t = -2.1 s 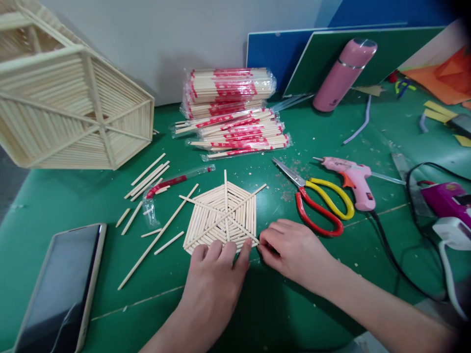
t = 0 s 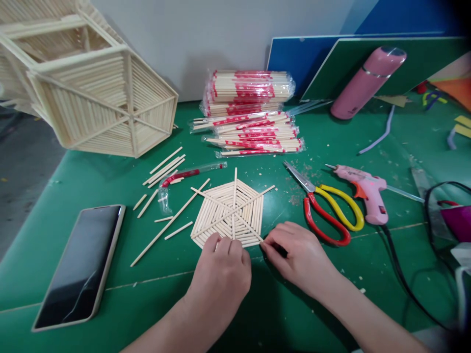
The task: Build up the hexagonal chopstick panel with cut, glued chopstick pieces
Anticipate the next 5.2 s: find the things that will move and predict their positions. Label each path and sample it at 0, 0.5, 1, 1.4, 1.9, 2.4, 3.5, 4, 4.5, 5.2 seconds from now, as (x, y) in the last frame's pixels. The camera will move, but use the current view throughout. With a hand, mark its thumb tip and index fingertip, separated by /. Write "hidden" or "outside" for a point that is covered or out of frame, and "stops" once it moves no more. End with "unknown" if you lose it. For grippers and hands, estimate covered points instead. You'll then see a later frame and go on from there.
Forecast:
left hand: (233, 258)/(240, 259) (233, 256)/(238, 263) (234, 259)/(241, 248) (236, 258)/(241, 249) (240, 261)/(249, 244) (245, 262)/(252, 245) (231, 264)/(241, 251) (257, 267)/(259, 243) (259, 265)/(259, 242) (228, 245)/(233, 233)
right hand: (266, 243)/(270, 254) (267, 243)/(269, 252) (267, 245)/(266, 250) (267, 245)/(266, 254) (266, 244)/(266, 253) (266, 245)/(267, 254) (352, 223)/(341, 207) (331, 223)/(321, 209) (273, 253)/(264, 252) (283, 249)/(279, 239)

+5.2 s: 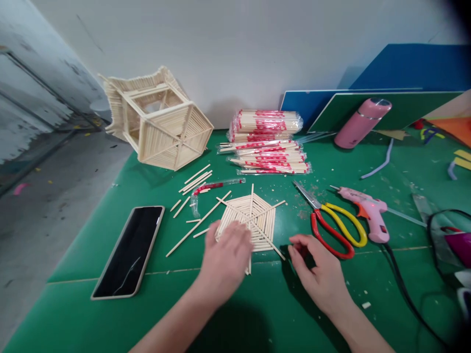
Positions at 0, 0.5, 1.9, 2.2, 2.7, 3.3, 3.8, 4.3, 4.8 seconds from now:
short cut chopstick piece: (200, 233) (207, 229) (263, 255) (267, 252) (262, 261) (263, 256) stops
long bare chopstick: (199, 224) (208, 210) (192, 218) stops
left hand: (248, 242)/(251, 234) (207, 211)/(203, 217) (255, 257)/(254, 265) (261, 252)/(261, 259) (251, 254)/(253, 254) (251, 265)/(254, 263) (252, 269)/(259, 257) stops
right hand: (293, 251)/(290, 243) (301, 249)/(299, 241) (296, 252)/(290, 246) (293, 252)/(287, 247) (279, 259)/(274, 259) (273, 256)/(274, 260) (274, 253)/(273, 253) (280, 250)/(278, 251) (279, 251)/(278, 252)

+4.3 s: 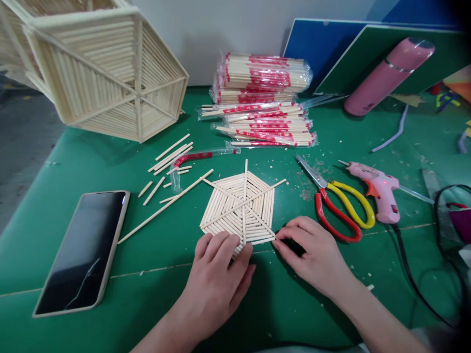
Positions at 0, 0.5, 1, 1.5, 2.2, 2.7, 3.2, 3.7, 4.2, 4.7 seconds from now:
short cut chopstick piece: (259, 242) (259, 241) (260, 241) (259, 241) (259, 241) (261, 241) (260, 241) (260, 241) (258, 243) (270, 245)
left hand: (249, 265)/(253, 251) (250, 266)/(253, 250) (251, 265)/(254, 249) (251, 264)/(255, 249) (251, 264)/(255, 247) (248, 263)/(252, 244) (248, 264)/(251, 246) (241, 259)/(250, 246) (243, 254)/(249, 243) (262, 250)/(263, 250)
right hand: (280, 239)/(277, 240) (278, 241)/(277, 240) (280, 242)/(276, 241) (279, 243)/(272, 243) (279, 244)/(272, 244) (287, 242)/(277, 237) (285, 243)/(275, 242) (285, 243)/(275, 241) (280, 248)/(270, 245) (280, 246)/(279, 251)

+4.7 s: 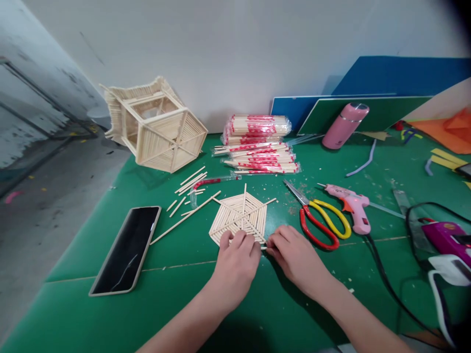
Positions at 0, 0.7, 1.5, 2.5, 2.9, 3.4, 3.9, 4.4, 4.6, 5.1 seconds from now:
pink hot glue gun: (352, 200) (352, 199) (308, 230) (290, 248) (290, 249) (290, 247) (290, 247) (290, 247) (293, 247) (295, 247)
short cut chopstick piece: (262, 247) (221, 230) (240, 254) stops
left hand: (255, 251)/(257, 252) (219, 243)/(222, 236) (233, 255)/(241, 251) (234, 256)/(241, 256) stops
right hand: (269, 247)/(269, 252) (351, 216)/(359, 208) (308, 250)/(299, 244) (293, 267)/(285, 256) (292, 270)/(285, 261) (293, 266)/(288, 264) (292, 268)/(288, 267) (293, 265)/(291, 268) (294, 267)/(289, 262) (296, 267)/(293, 264)

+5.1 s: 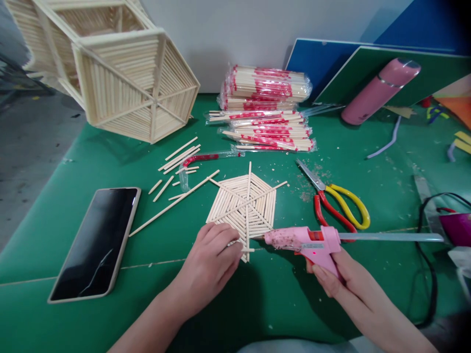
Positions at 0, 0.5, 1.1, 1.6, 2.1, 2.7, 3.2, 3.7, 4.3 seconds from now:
pink hot glue gun: (315, 243) (321, 244) (329, 244) (334, 245) (340, 245) (344, 249) (341, 249) (343, 249) (346, 249)
right hand: (318, 268)/(309, 262) (323, 270)/(319, 272) (331, 269)/(320, 262) (336, 272)/(325, 266) (341, 274)/(333, 270) (344, 280)/(339, 277) (342, 279)/(336, 274) (343, 280)/(337, 272) (345, 279)/(343, 278)

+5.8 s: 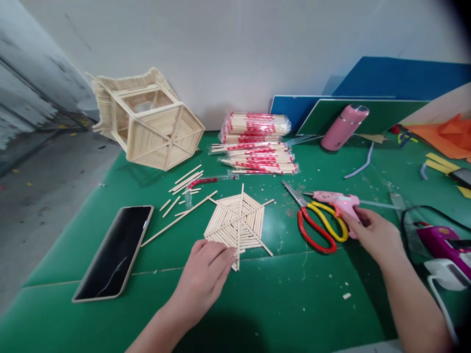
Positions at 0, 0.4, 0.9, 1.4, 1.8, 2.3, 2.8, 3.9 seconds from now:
short cut chopstick piece: (239, 252) (254, 274) (248, 272) (247, 246) (246, 246) (247, 247) (252, 247) (252, 247)
left hand: (230, 259)/(240, 254) (247, 280)/(249, 288) (240, 278)/(244, 283) (231, 255)/(238, 247) (231, 254)/(239, 248) (232, 258)/(242, 250) (241, 264)/(248, 250) (244, 268)/(248, 253)
right hand: (345, 214)/(352, 213) (266, 285)/(257, 283) (261, 274)/(255, 273) (263, 248)/(259, 249) (260, 246)/(257, 250) (261, 250)/(252, 242) (266, 250)/(267, 242) (265, 249)/(266, 241)

